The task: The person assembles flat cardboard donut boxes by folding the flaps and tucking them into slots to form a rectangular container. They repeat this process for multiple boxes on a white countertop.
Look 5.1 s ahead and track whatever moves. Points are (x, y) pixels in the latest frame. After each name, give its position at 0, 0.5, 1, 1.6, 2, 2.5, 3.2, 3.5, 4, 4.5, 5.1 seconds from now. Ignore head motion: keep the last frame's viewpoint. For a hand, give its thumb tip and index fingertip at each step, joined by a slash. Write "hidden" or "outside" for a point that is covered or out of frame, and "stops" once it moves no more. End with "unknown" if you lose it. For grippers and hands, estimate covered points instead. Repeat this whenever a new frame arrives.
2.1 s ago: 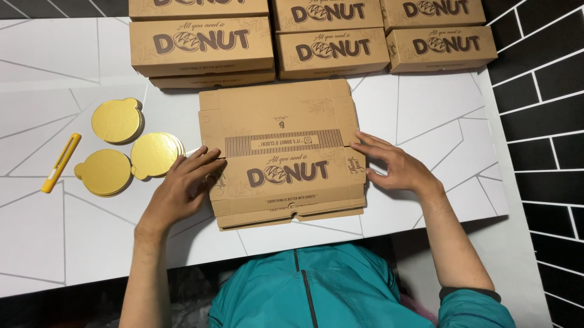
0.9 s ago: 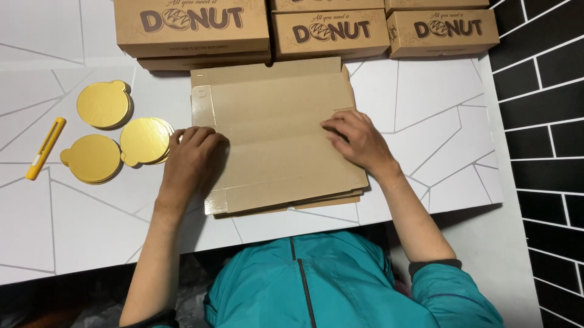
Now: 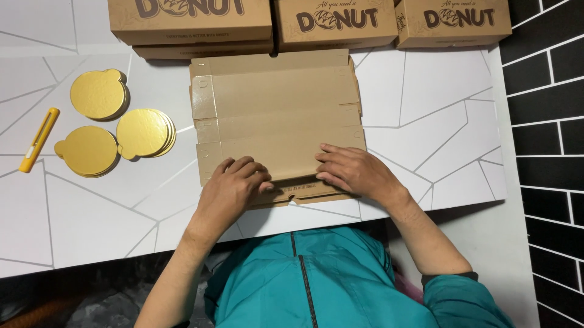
flat cardboard donut box blank: (276, 123) (277, 121) (279, 121) (277, 121) (273, 115) (279, 110) (279, 119) (280, 126) (280, 130) stops
left hand: (271, 184)/(269, 179) (262, 166)/(269, 154) (277, 198)/(278, 165) (254, 190)/(231, 168) (251, 178)/(240, 141) (239, 152)/(219, 114) (235, 184)/(222, 165) (237, 179)/(220, 192) (240, 182)/(230, 163) (319, 97)/(317, 67) (324, 86)/(326, 60)
right hand: (320, 177)/(318, 171) (316, 160)/(307, 150) (293, 195)/(286, 164) (339, 178)/(343, 147) (335, 174)/(335, 132) (351, 134)/(347, 92) (354, 155)/(355, 145) (348, 161)/(350, 172) (346, 160)/(345, 148) (339, 62)/(345, 56) (333, 73)/(336, 45)

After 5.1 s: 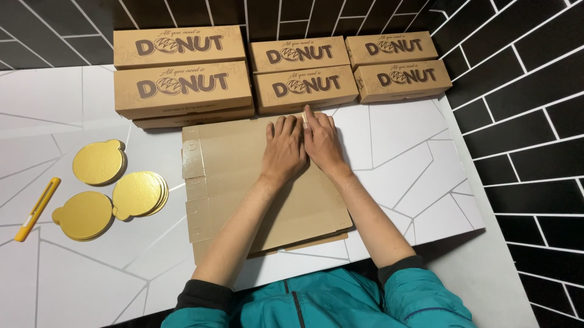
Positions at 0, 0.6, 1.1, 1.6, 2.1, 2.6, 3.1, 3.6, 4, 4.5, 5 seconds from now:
left hand: (301, 141)/(300, 119) (301, 139)/(297, 120) (298, 145)/(294, 119) (309, 155)/(299, 136) (306, 154)/(300, 139) (308, 158)/(296, 134) (312, 156)/(297, 136) (311, 156)/(299, 138) (303, 161)/(301, 138) stops
right hand: (308, 129)/(307, 107) (303, 136)/(301, 115) (312, 148)/(324, 123) (318, 147)/(328, 132) (332, 146)/(331, 143) (333, 154)/(333, 144) (324, 152)/(336, 147) (326, 151)/(335, 148) (311, 156)/(317, 136) (307, 154)/(309, 134) (314, 172)/(312, 155)

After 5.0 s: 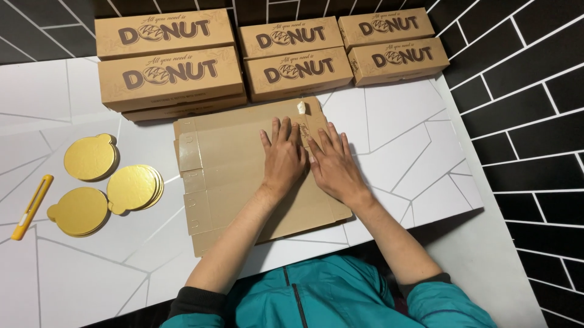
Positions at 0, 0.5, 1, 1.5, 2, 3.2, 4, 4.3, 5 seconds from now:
left hand: (300, 149)/(296, 125) (300, 151)/(297, 136) (303, 153)/(298, 138) (302, 159)/(299, 141) (303, 157)/(299, 141) (303, 161)/(300, 140) (312, 174)/(300, 140) (311, 174)/(300, 140) (312, 176)/(299, 156)
right hand: (311, 158)/(308, 141) (338, 167)/(337, 151) (327, 171)/(323, 150) (309, 179)/(307, 160) (308, 188)/(308, 168) (317, 201)/(312, 183) (306, 199)/(316, 176) (307, 221)/(321, 197) (344, 214)/(351, 190)

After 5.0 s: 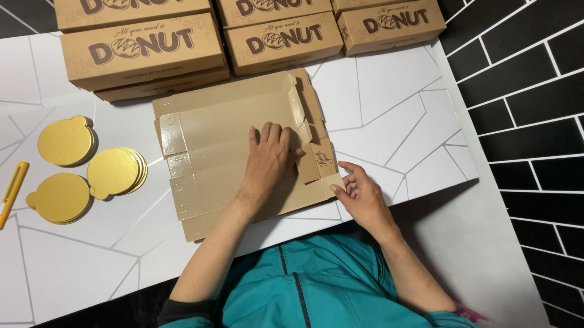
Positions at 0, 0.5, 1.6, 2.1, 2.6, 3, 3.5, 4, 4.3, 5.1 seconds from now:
left hand: (302, 152)/(287, 132) (319, 188)/(290, 138) (312, 180)/(291, 137) (294, 169)/(290, 136) (215, 134)/(205, 108) (176, 110)/(152, 97) (178, 114)/(162, 90) (186, 121)/(182, 99) (181, 124)/(176, 100) (181, 130)/(157, 121)
right hand: (335, 189)/(342, 165) (332, 179)/(341, 158) (312, 202)/(318, 175) (313, 193)/(317, 189) (248, 181)/(246, 151) (190, 124)/(186, 101) (190, 118)/(180, 96) (192, 119)/(181, 95) (192, 120)/(180, 96) (189, 120)/(184, 115)

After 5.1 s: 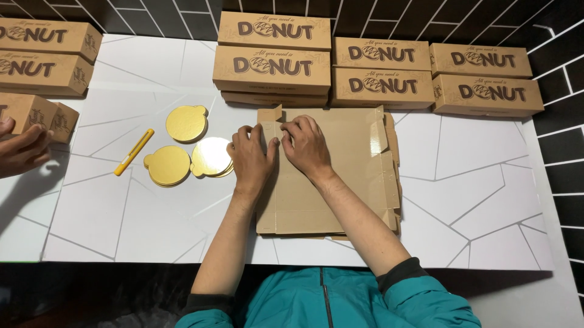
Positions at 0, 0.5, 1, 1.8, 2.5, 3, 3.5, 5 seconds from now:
left hand: (276, 139)/(259, 127) (276, 142)/(261, 124) (286, 152)/(285, 129) (290, 170)/(285, 138) (283, 178)/(254, 152) (284, 179)/(260, 154) (285, 184)/(281, 162) (284, 195)/(261, 177)
right hand: (287, 133)/(283, 128) (288, 135)/(283, 126) (298, 137)/(290, 108) (298, 137)/(286, 125) (300, 139)/(287, 119) (294, 176)/(286, 164) (298, 175)/(288, 152) (295, 175)/(295, 152)

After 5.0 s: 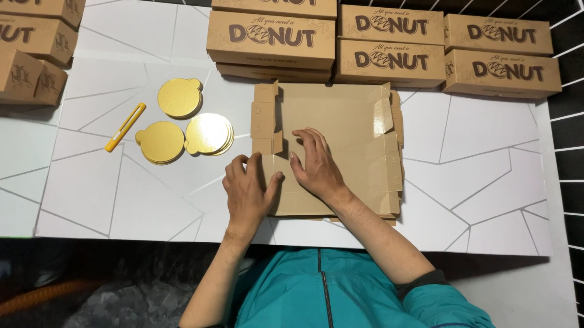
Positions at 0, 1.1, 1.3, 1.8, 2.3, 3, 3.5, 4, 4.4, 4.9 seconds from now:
left hand: (281, 174)/(257, 156) (280, 175)/(256, 142) (293, 186)/(269, 157) (296, 186)/(284, 162) (294, 184)/(275, 161) (281, 217)/(263, 190) (262, 215)/(258, 192) (272, 219)/(269, 196) (289, 226)/(288, 205) (298, 237)/(284, 212)
right hand: (293, 154)/(293, 130) (293, 168)/(284, 161) (297, 166)/(286, 159) (300, 160)/(282, 156) (300, 160)/(283, 158) (300, 163)/(283, 156) (289, 199)/(288, 192) (289, 202)/(290, 197) (294, 201)/(286, 188) (297, 206)/(288, 196)

